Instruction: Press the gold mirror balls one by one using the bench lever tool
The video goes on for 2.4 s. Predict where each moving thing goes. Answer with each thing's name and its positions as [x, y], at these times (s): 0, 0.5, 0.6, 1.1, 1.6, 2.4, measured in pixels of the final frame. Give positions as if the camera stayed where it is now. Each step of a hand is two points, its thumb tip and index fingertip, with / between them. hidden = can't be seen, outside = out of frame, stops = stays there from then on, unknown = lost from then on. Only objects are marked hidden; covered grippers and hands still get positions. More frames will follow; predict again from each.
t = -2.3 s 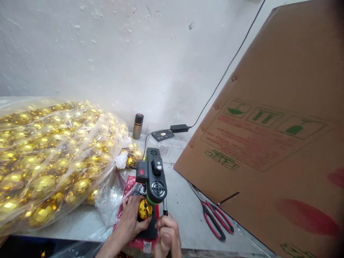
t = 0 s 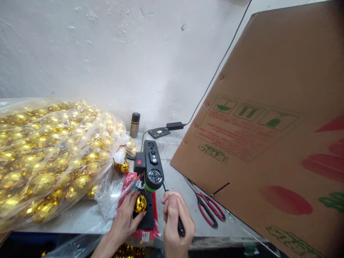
gold mirror ball: [140, 204] [143, 203] [143, 204] [143, 204] [143, 204] [136, 229]
press lever with black grip: [174, 211] [171, 216] [168, 219] [168, 219] [167, 220] [172, 213]
left hand: [142, 209]/[140, 192] [144, 210]/[144, 197] [143, 210]/[143, 197] [144, 210]/[143, 196] [144, 210]/[144, 195] [136, 236]/[136, 204]
right hand: [172, 197]/[164, 215] [169, 208]/[160, 223] [169, 212]/[159, 225] [168, 216]/[157, 225] [167, 216]/[157, 224] [171, 200]/[161, 218]

